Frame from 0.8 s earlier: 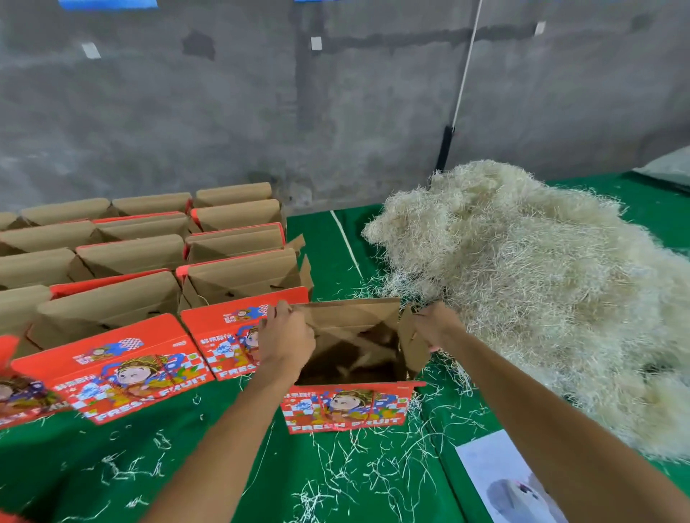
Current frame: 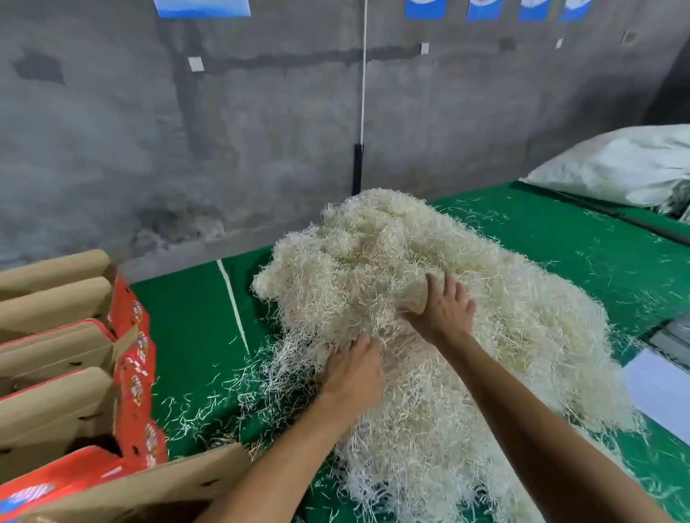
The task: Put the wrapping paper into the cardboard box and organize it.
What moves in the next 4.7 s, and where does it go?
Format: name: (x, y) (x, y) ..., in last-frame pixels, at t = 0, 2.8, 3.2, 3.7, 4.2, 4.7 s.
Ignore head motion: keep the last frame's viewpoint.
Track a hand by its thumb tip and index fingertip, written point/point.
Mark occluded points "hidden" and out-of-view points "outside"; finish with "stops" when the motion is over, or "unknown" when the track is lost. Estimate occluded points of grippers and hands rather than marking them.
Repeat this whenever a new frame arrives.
bunch of shredded paper: (372, 361) hidden hidden hidden (211, 333) (148, 369)

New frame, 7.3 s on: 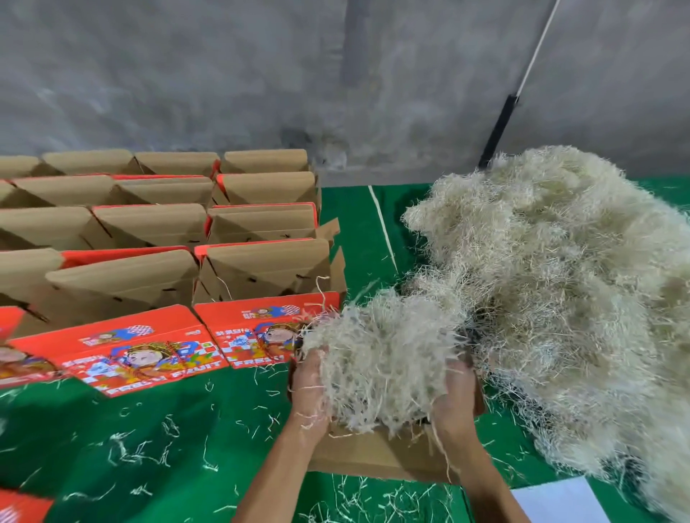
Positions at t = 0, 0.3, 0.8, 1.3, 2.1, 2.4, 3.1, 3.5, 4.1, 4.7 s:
bunch of shredded paper: (383, 358) (379, 371) (368, 372) (368, 392) (371, 380) (387, 374) (393, 374) (372, 370) (372, 378) (375, 394)
left hand: (332, 348)/(338, 348) (383, 363)/(353, 344) (331, 349)/(330, 357) (341, 394)/(334, 380) (338, 354)/(327, 346) (334, 363)/(337, 336) (385, 345)/(377, 350) (328, 302)/(317, 347) (357, 314)/(324, 331) (343, 392)/(352, 390)
right hand: (436, 379)/(425, 356) (397, 380)/(407, 362) (425, 362)/(412, 362) (399, 391)/(395, 372) (406, 346)/(412, 364) (431, 350)/(424, 356) (424, 328)/(410, 342) (423, 329)/(421, 338) (392, 354)/(393, 351) (387, 375)/(383, 382)

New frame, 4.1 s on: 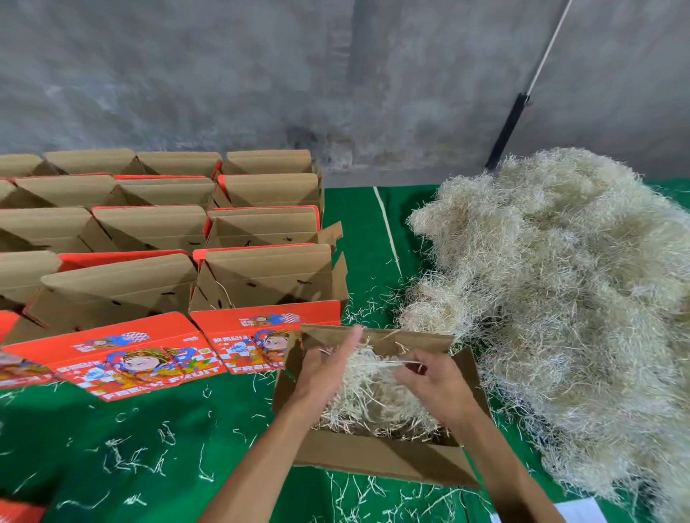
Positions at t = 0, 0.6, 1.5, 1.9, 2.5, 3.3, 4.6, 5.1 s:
bunch of shredded paper: (372, 394) (375, 409) (371, 413) (366, 416) (369, 416) (366, 418) (362, 415) (363, 424)
left hand: (357, 327)/(323, 341) (342, 405)/(351, 403) (343, 422)/(343, 417) (317, 435)/(316, 431) (334, 427)/(339, 414) (330, 423)/(336, 410) (333, 425)/(330, 419) (324, 445)/(327, 443)
right hand: (394, 369)/(395, 365) (387, 390)/(383, 397) (377, 403)/(374, 394) (393, 425)/(390, 410) (393, 440)/(369, 407) (373, 421)/(359, 399) (384, 417)/(377, 400) (402, 452)/(400, 448)

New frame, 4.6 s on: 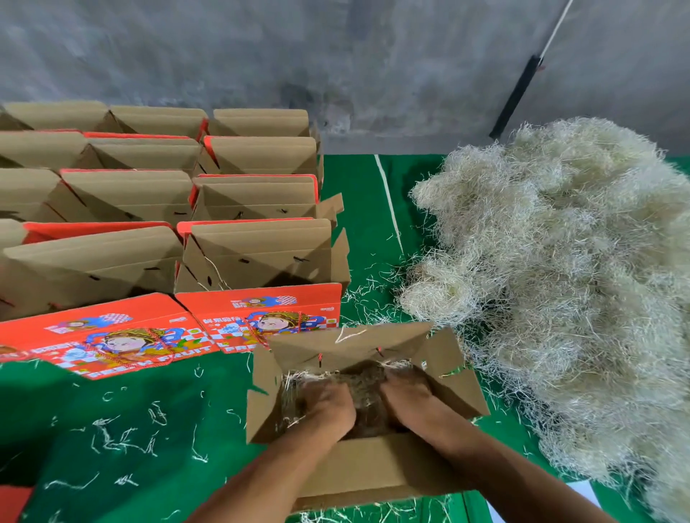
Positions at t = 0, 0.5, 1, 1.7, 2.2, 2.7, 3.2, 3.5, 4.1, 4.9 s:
red cardboard fruit box: (361, 412) (361, 412) (361, 412) (361, 412) (361, 412) (361, 412) (361, 412) (361, 412) (361, 412) (369, 429)
bunch of shredded paper: (361, 399) (362, 407) (366, 408) (359, 408) (360, 408) (357, 403) (362, 406) (362, 408) (350, 406) (269, 347)
left hand: (332, 409)/(328, 402) (322, 429)/(325, 426) (331, 429)/(338, 419) (322, 407)/(317, 396) (322, 423)/(317, 420) (329, 420)/(327, 408) (340, 415)/(337, 399) (339, 412)/(339, 399) (333, 427)/(319, 421) (421, 456)/(395, 419)
right hand: (384, 402)/(377, 384) (402, 436)/(399, 431) (400, 410)/(402, 404) (394, 408)/(387, 398) (393, 421)/(393, 413) (365, 417)/(375, 401) (388, 394)/(384, 384) (381, 399)/(378, 388) (390, 405)/(392, 383) (445, 381)/(463, 347)

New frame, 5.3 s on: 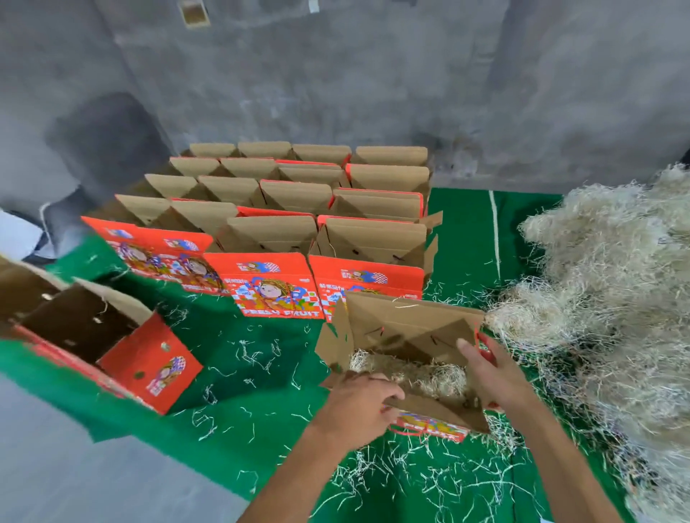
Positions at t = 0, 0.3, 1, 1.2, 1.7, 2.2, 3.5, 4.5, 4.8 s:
red cardboard fruit box: (408, 367) (340, 356) (226, 309) (226, 316) (217, 396) (131, 400) hidden (209, 284) (209, 284)
red cardboard fruit box: (372, 264) (372, 264) (372, 264) (372, 264) (372, 264) (372, 264) (377, 276) (418, 330) (419, 321)
left hand: (402, 412)/(405, 390) (321, 383)/(337, 368) (239, 334)/(240, 339) (243, 342)/(246, 349) (234, 433)/(253, 417) (168, 402)/(187, 400) (387, 278)/(390, 274) (427, 334)/(413, 358) (436, 327)/(425, 353)
right hand: (460, 339)/(466, 331) (405, 339)/(411, 343) (307, 313)/(308, 323) (315, 318)/(315, 327) (314, 397)/(315, 414) (247, 390)/(241, 401) (420, 287)/(418, 294) (503, 324)/(517, 305) (488, 310)/(474, 319)

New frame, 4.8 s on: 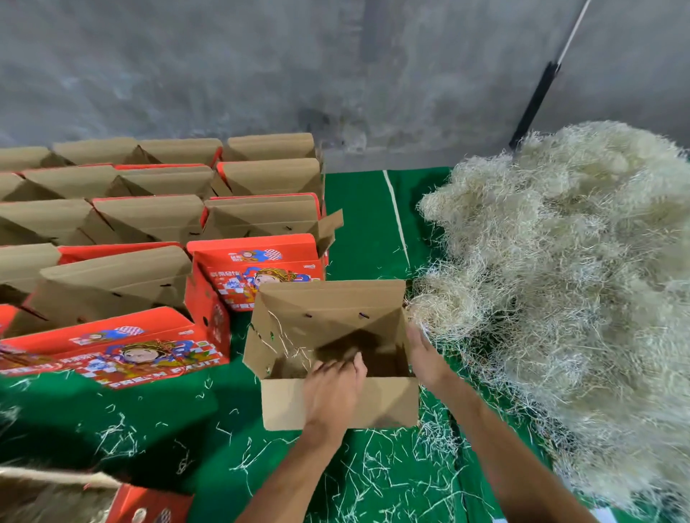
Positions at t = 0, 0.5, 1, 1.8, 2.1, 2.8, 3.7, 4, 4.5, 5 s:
red cardboard fruit box: (336, 350) (329, 349) (322, 353) (307, 375) stops
bunch of shredded paper: (447, 302) (447, 302) (441, 298) (359, 256) (343, 307) (343, 288) (338, 303) (320, 307) (353, 310) (340, 318)
left hand: (356, 359)/(350, 392) (426, 308)/(425, 310) (441, 319)/(441, 315) (353, 271)/(346, 261) (296, 268)/(292, 290) (265, 247)/(272, 271) (233, 271)/(246, 291) (280, 278)/(279, 279) (237, 270)/(251, 279) (247, 272)/(263, 290)
right hand: (407, 324)/(394, 331) (415, 295)/(444, 269) (434, 315)/(431, 317) (357, 270)/(350, 287) (373, 284)/(367, 317) (387, 271)/(375, 276) (423, 259)/(407, 266) (375, 263)/(365, 276) (413, 254)/(406, 286) (417, 252)/(404, 284)

